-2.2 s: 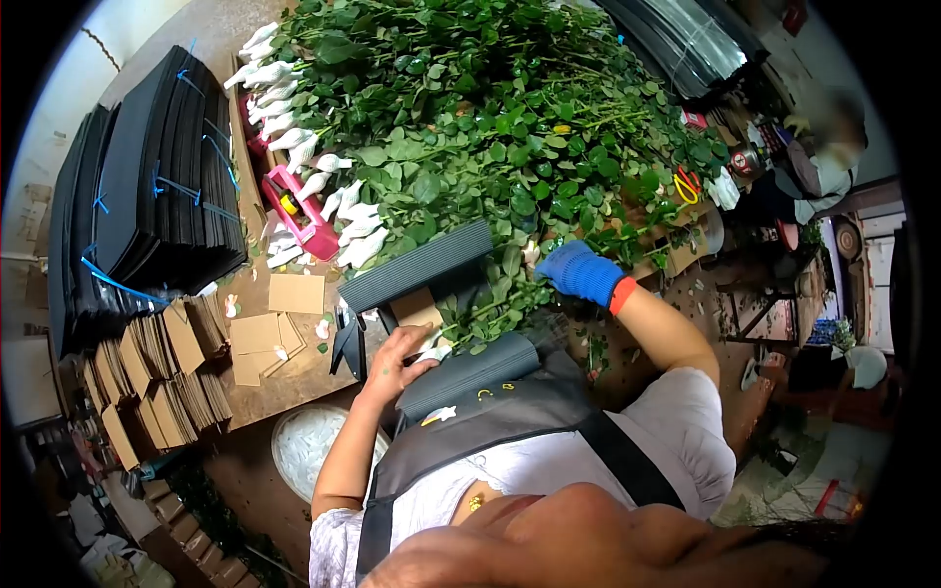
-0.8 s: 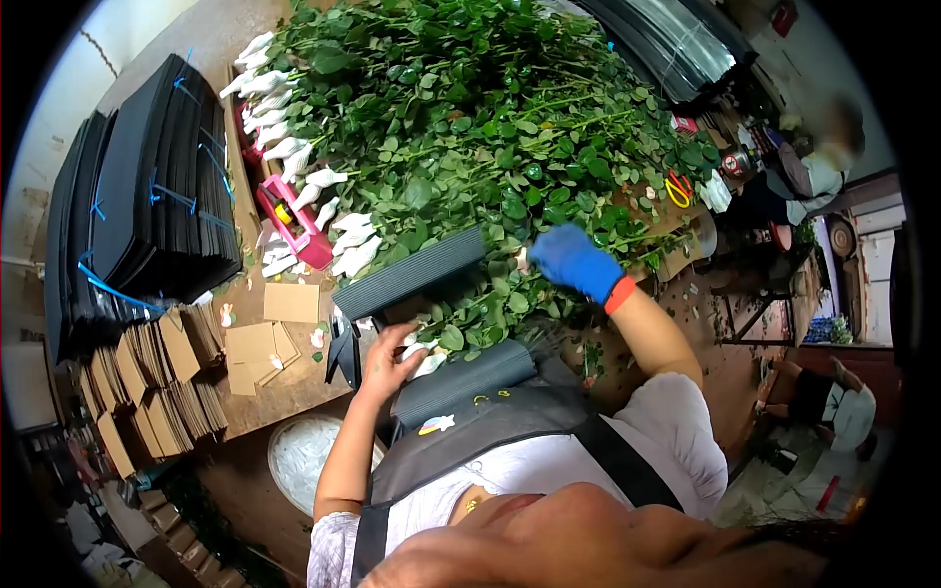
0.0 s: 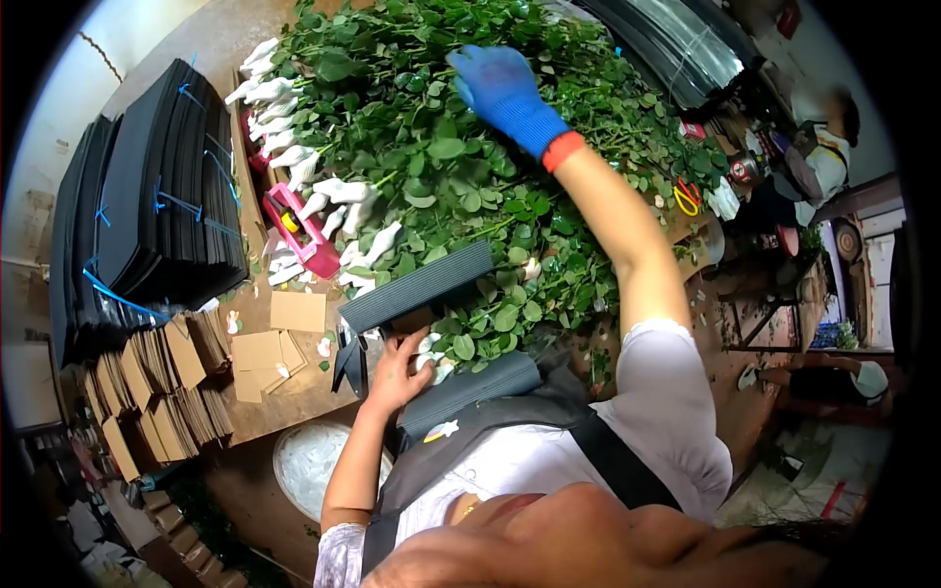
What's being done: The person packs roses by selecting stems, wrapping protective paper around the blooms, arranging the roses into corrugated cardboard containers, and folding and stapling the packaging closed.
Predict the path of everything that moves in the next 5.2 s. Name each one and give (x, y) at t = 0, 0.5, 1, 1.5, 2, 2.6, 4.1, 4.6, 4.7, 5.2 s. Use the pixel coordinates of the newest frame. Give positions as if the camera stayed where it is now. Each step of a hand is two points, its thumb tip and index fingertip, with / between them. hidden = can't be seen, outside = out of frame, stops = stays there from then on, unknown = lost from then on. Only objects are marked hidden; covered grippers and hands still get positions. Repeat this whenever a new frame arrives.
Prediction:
leafy long-stemmed rose: (463, 125) (483, 166) (466, 248) (525, 284) (508, 298) (508, 298) hidden hidden hidden hidden
leafy long-stemmed rose: hidden hidden hidden hidden (437, 152) (474, 169) (488, 284) (487, 291) (486, 291) (478, 291)
white mesh bud sleeves: hidden hidden hidden hidden hidden hidden (418, 334) (406, 340) (368, 342) (387, 348)
left hand: (430, 362)/(425, 329) (423, 352)/(424, 334) (422, 351)/(416, 334) (423, 348)/(411, 331) (422, 349)/(410, 331) (423, 349)/(410, 328) (424, 346)/(404, 329) (398, 336)/(394, 343) (363, 348)/(366, 359) (385, 339)/(388, 346)
right hand: (465, 87)/(467, 73) (509, 167)/(500, 160) (572, 213)/(544, 203) (569, 270)/(561, 261) (446, 126)/(442, 116) (492, 162)/(490, 161) (445, 319)/(454, 306) (443, 317)/(443, 296) (443, 318)/(442, 296) (447, 324)/(449, 302)

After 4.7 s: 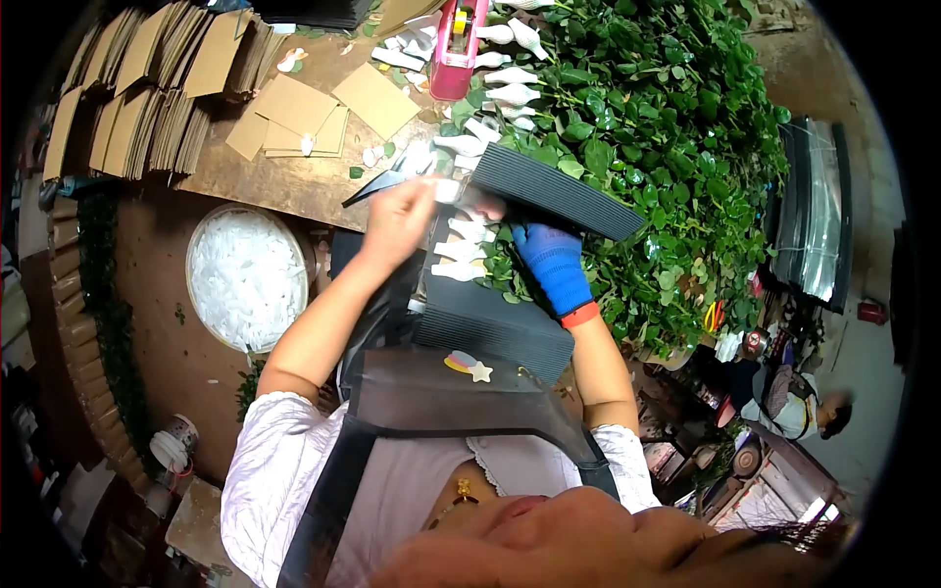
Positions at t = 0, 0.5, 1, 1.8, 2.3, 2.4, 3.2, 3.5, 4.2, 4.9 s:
leafy long-stemmed rose: (566, 243) (560, 235) (556, 240) stops
white mesh bud sleeves: (444, 191) (444, 210) (441, 224) (389, 264) (388, 257) (319, 256) hidden hidden hidden hidden
left hand: (434, 193)/(425, 206) (453, 201)/(445, 208) (455, 219)/(448, 220) (417, 253)/(400, 248) (391, 242)/(387, 249) (320, 256)/(309, 259) (457, 275)/(459, 215) (465, 259)/(462, 211) (468, 243)/(462, 219) (477, 231)/(465, 208)
right hand: (509, 228)/(521, 209) (508, 236)/(522, 219) (508, 249)/(520, 232) (505, 266)/(520, 253) (493, 276)/(496, 274) (491, 275)/(495, 273) (484, 264)/(491, 257) (495, 256)/(501, 250) (491, 232)/(505, 224) (488, 221)/(506, 225)

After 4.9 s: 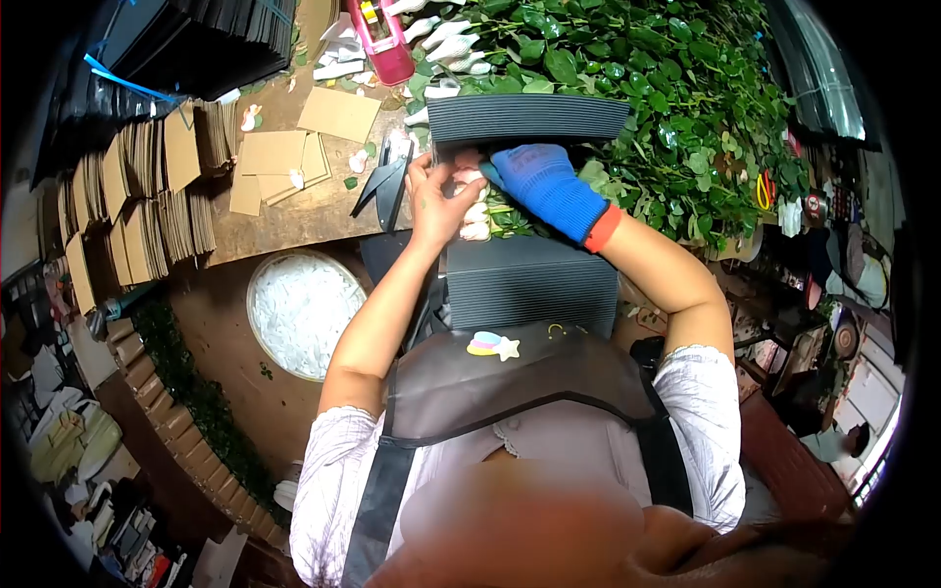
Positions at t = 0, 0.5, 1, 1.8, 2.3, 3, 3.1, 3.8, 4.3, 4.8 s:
black corrugated sheet: hidden hidden (131, 14) (519, 100) (616, 72) (502, 129) (498, 121) (520, 96) (515, 113) (522, 121)
small brown cardboard card: (338, 113) (338, 113) (338, 113) (338, 113) (338, 113) (338, 113) (338, 113) (325, 111) (451, 215) (490, 196)
left hand: (482, 187)/(462, 170) (480, 187)/(464, 169) (229, 22)/(195, 20) (443, 196)/(419, 203) (467, 210)/(440, 215) (504, 229)/(505, 170) (503, 230)/(505, 170) (507, 232)/(508, 167) (504, 225)/(513, 176) (451, 203)/(461, 182)
right hand: (485, 173)/(506, 170) (491, 175)/(493, 165) (520, 189)/(501, 154) (592, 182)/(590, 180) (522, 237)/(507, 217) (476, 152)/(465, 106) (475, 151)/(463, 111) (345, 113)/(335, 77) (475, 210)/(472, 196) (506, 192)/(520, 203)

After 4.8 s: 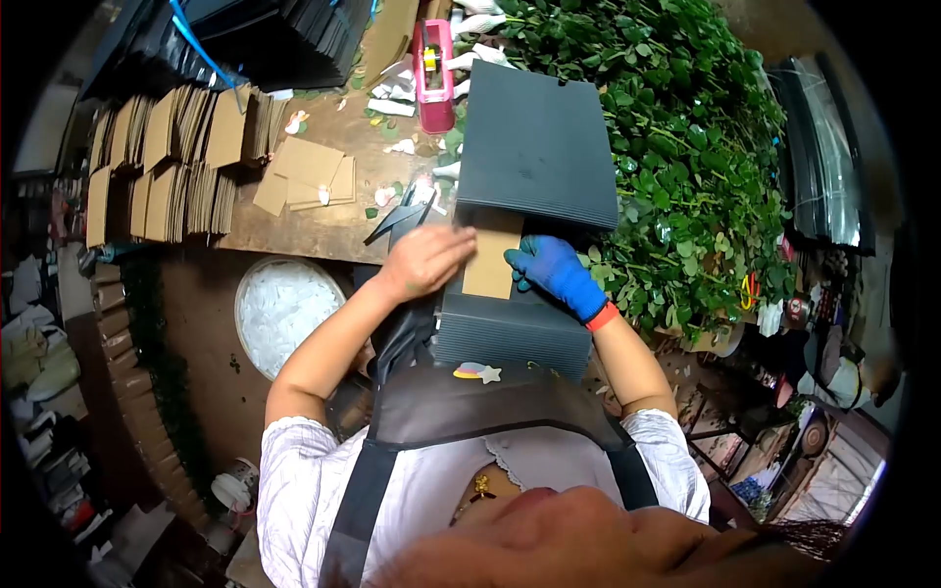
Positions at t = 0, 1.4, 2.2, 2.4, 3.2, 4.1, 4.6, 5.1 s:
small brown cardboard card: (493, 257) (526, 243) stops
leafy long-stemmed rose: hidden (609, 162) (693, 126) (681, 218) (576, 302) stops
leafy long-stemmed rose: hidden hidden hidden hidden (622, 108) (609, 122) (622, 270) (590, 277)
left hand: (458, 256)/(471, 240) (482, 271)/(490, 257) (480, 274)/(490, 258) (482, 288)/(493, 249) (480, 301)/(490, 277) (485, 299)/(482, 279) (480, 301)/(494, 242) (483, 301)/(498, 275)
right hand: (507, 257)/(517, 269) (645, 193)/(645, 171) (722, 140)/(726, 119) (743, 259)/(750, 243) (646, 110)/(638, 90) (599, 113)/(602, 95) (664, 279)/(646, 256) (635, 201)/(638, 195)

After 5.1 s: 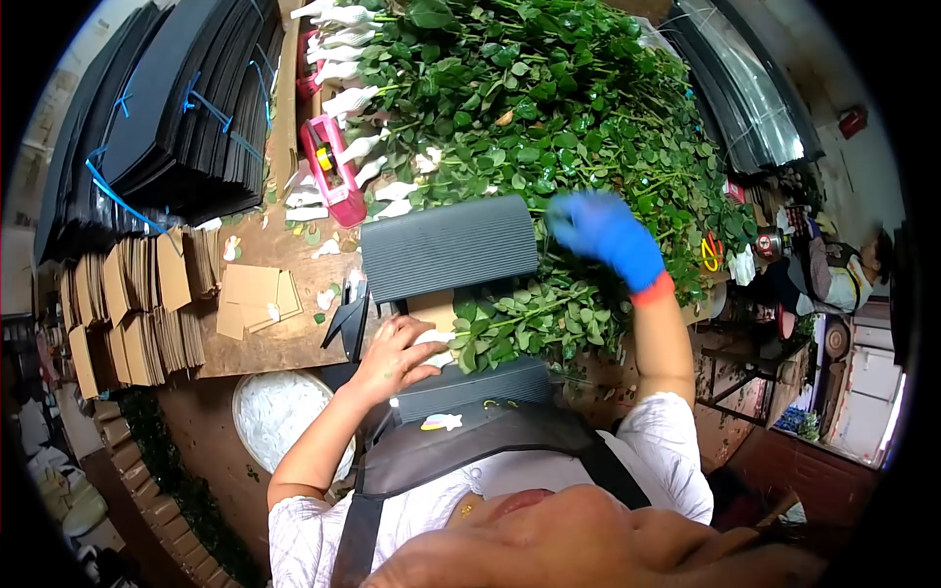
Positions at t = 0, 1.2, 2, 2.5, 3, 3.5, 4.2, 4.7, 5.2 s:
leafy long-stemmed rose: hidden (549, 126) (571, 120) (575, 286) (569, 306) (548, 313) (548, 313) (548, 313) hidden
leafy long-stemmed rose: hidden hidden hidden hidden hidden hidden (519, 136) (594, 173) (571, 292)
left hand: (437, 374)/(442, 346) (436, 353)/(440, 341) (436, 352)/(440, 340) (434, 347)/(413, 303) (436, 350)/(435, 321) (438, 350)/(438, 321) (434, 334)/(438, 320) (432, 332)/(432, 318) (432, 333)/(420, 301)
right hand: (551, 229)/(553, 221) (581, 143)/(574, 126) (607, 127)/(607, 106) (606, 283)/(595, 274) (587, 310)/(597, 298) (578, 314)/(586, 300) (550, 132)/(549, 116) (649, 188)/(639, 164) (596, 284)/(585, 272)

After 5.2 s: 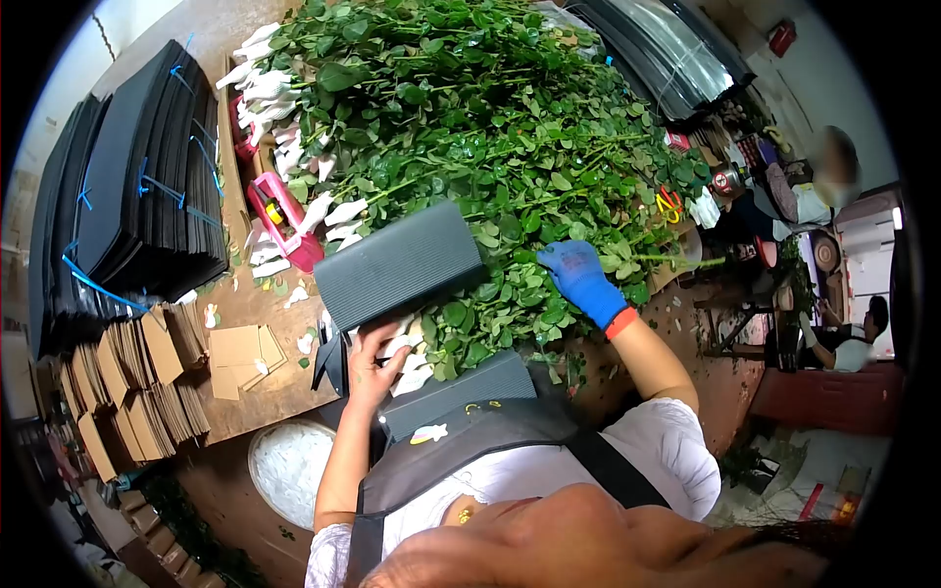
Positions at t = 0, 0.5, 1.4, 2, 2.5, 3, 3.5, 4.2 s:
leafy long-stemmed rose: (529, 279) (498, 295) hidden hidden hidden hidden hidden hidden
leafy long-stemmed rose: (463, 169) (463, 140) (462, 287) (461, 288) (456, 288) (443, 298) stops
white mesh bud sleeves: hidden (406, 346) (385, 327) (327, 351) (335, 362) (340, 382) (388, 367) (386, 390)
left hand: (407, 351)/(388, 323) (407, 347)/(393, 326) (394, 336)/(376, 325) (332, 350)/(333, 355) (333, 352)/(338, 359) (335, 364)/(340, 373) (395, 362)/(391, 369) (401, 390)/(386, 386)
right hand: (555, 266)/(541, 257) (499, 139)/(494, 128) (421, 320)/(430, 300) (431, 318)/(438, 299) (429, 326)/(436, 304) (427, 334)/(431, 309) (436, 342)/(440, 336) (439, 363)/(445, 357)

